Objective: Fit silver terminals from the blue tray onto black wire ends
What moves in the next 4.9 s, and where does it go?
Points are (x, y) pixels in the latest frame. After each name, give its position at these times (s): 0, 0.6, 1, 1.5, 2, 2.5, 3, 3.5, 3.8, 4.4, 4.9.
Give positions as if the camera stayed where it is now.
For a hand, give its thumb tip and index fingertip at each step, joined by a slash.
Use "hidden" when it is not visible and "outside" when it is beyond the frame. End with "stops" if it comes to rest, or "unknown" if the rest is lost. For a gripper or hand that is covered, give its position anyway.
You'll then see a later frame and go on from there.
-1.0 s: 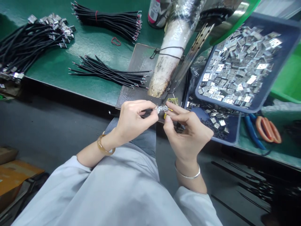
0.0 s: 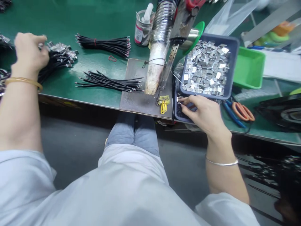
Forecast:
black wire: hidden hidden (122, 88) (107, 65) (135, 114) (149, 116) (147, 116) (145, 116) (145, 114) (145, 108) (146, 105)
silver terminal: hidden hidden hidden (200, 107) (195, 104) (164, 109) (163, 109) (164, 108) (165, 108) (159, 103) (163, 99)
left hand: (67, 40)/(54, 42) (120, 90)/(124, 92) (118, 94)/(121, 93) (104, 70)/(110, 69) (147, 109)/(148, 109) (171, 115)/(161, 115) (170, 115)/(158, 115) (167, 119)/(158, 117) (165, 114)/(158, 116) (157, 107)/(156, 109) (156, 103)/(157, 107)
right hand: (182, 106)/(183, 107) (190, 108)/(189, 109) (196, 108)/(198, 112) (191, 104)/(192, 106) (190, 106)/(191, 111) (166, 112)/(165, 112) (164, 114)/(162, 114) (169, 111)/(166, 111) (166, 113)/(167, 113) (160, 110)/(161, 112) (160, 107)/(160, 109)

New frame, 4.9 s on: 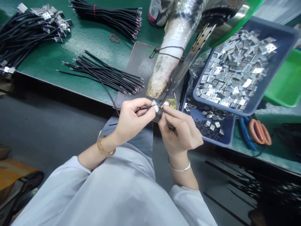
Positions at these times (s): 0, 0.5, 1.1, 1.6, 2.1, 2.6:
black wire: (143, 109) (142, 111) (143, 110) (143, 116) (142, 109) (142, 110)
silver terminal: (166, 105) (163, 108) (163, 107) (161, 111) stops
left hand: (157, 108)/(157, 113) (156, 111)/(156, 115) (157, 111)/(157, 114) (155, 115)/(159, 118) (156, 110)/(159, 114) (156, 112)/(159, 116)

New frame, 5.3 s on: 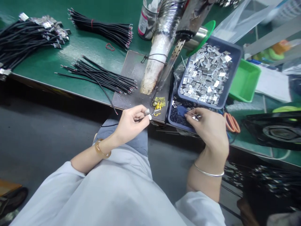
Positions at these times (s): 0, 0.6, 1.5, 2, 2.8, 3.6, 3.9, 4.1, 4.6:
black wire: (138, 119) (140, 119) (141, 123) (142, 123) (134, 113) (139, 108) (138, 109) (139, 110) (140, 115)
silver terminal: (157, 113) (158, 111) (159, 112) (161, 117) (154, 112) (154, 105) (154, 105) (154, 106) (155, 112)
left hand: (151, 118)/(145, 119) (152, 117)/(147, 119) (150, 119)/(150, 121) (150, 121)/(152, 124) (150, 113)/(149, 115) (149, 105)/(149, 111) (149, 104)/(150, 109) (148, 105)/(150, 111) (149, 111)/(151, 115)
right hand: (182, 111)/(187, 117) (195, 110)/(196, 112) (160, 114)/(155, 122) (158, 116)/(160, 117) (165, 118)/(168, 116) (155, 106)/(156, 109) (155, 104)/(155, 107) (155, 106)/(156, 109) (157, 112)/(159, 115)

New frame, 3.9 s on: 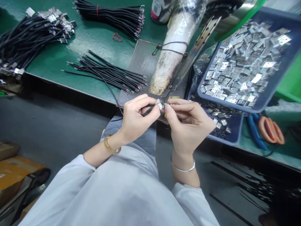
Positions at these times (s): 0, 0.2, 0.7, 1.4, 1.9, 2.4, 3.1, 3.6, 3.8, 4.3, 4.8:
black wire: (146, 110) (146, 111) (147, 117) (146, 138) (142, 161) (136, 127) (131, 123) (145, 122) (152, 122) (143, 118) (146, 120)
silver terminal: (164, 107) (165, 107) (165, 115) hidden hidden hidden hidden hidden hidden hidden hidden
silver terminal: hidden hidden hidden hidden hidden hidden (243, 75) (199, 123) (172, 124) (175, 115) (168, 112)
left hand: (159, 105)/(159, 111) (157, 106)/(159, 113) (158, 113)/(160, 118) (154, 163)/(150, 172) (169, 168)/(171, 165) (157, 134)/(147, 131) (157, 130)/(149, 124) (169, 123)/(157, 126) (183, 134)/(163, 129) (171, 117)/(157, 116) (168, 122)/(160, 121)
right hand: (166, 105)/(166, 108) (167, 108)/(167, 112) (168, 115)/(170, 119) (152, 134)/(158, 142) (171, 143)/(180, 157) (216, 144)/(225, 133) (241, 80)/(249, 81) (203, 118)/(215, 123) (169, 124)/(175, 130) (177, 119)/(178, 121) (173, 117)/(169, 119)

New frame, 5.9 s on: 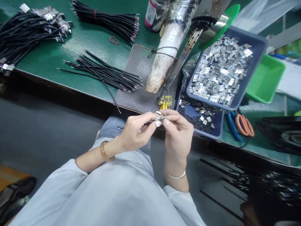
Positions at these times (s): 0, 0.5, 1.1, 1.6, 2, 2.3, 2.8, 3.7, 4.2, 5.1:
black wire: (146, 124) (142, 120) (142, 109) (144, 103) (144, 105) (144, 104) (143, 107) (144, 106) (144, 106) (139, 120)
silver terminal: (160, 114) (161, 118) (160, 106) (164, 100) (161, 102) (161, 102) (161, 105) (159, 105) (160, 105) (166, 119)
left hand: (161, 123)/(161, 126) (160, 121)/(154, 120) (165, 108)/(157, 112) (157, 101)/(155, 107) (155, 104)/(156, 108) (155, 104)/(157, 107) (155, 106)/(156, 111) (153, 106)/(156, 110) (154, 105)/(157, 108) (164, 121)/(150, 126)
right hand: (161, 119)/(159, 121) (162, 124)/(164, 125) (161, 113)/(161, 116) (161, 107)/(159, 112) (159, 107)/(159, 109) (159, 108)/(159, 111) (159, 109)/(161, 109) (158, 110)/(161, 112) (158, 108)/(160, 112) (178, 120)/(168, 119)

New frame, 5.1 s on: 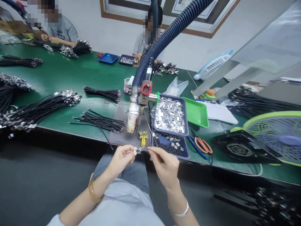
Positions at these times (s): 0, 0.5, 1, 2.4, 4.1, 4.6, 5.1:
black wire: (127, 153) (125, 152) (128, 146) (97, 152) hidden hidden hidden
black wire: (104, 134) (104, 134) (104, 134) (104, 134) (113, 149) (127, 147) (130, 149)
silver terminal: (143, 149) (139, 149) (139, 144) (114, 148) hidden hidden hidden
silver terminal: hidden hidden hidden hidden hidden (155, 141) (141, 144)
left hand: (141, 151)/(136, 157) (140, 150)/(136, 154) (139, 144)/(135, 149) (107, 147)/(110, 148) (118, 146)/(123, 146) (138, 146)/(136, 148) (145, 150)/(141, 151)
right hand: (149, 149)/(143, 149) (147, 148)/(147, 150) (141, 147)/(140, 150) (178, 144)/(177, 144) unknown

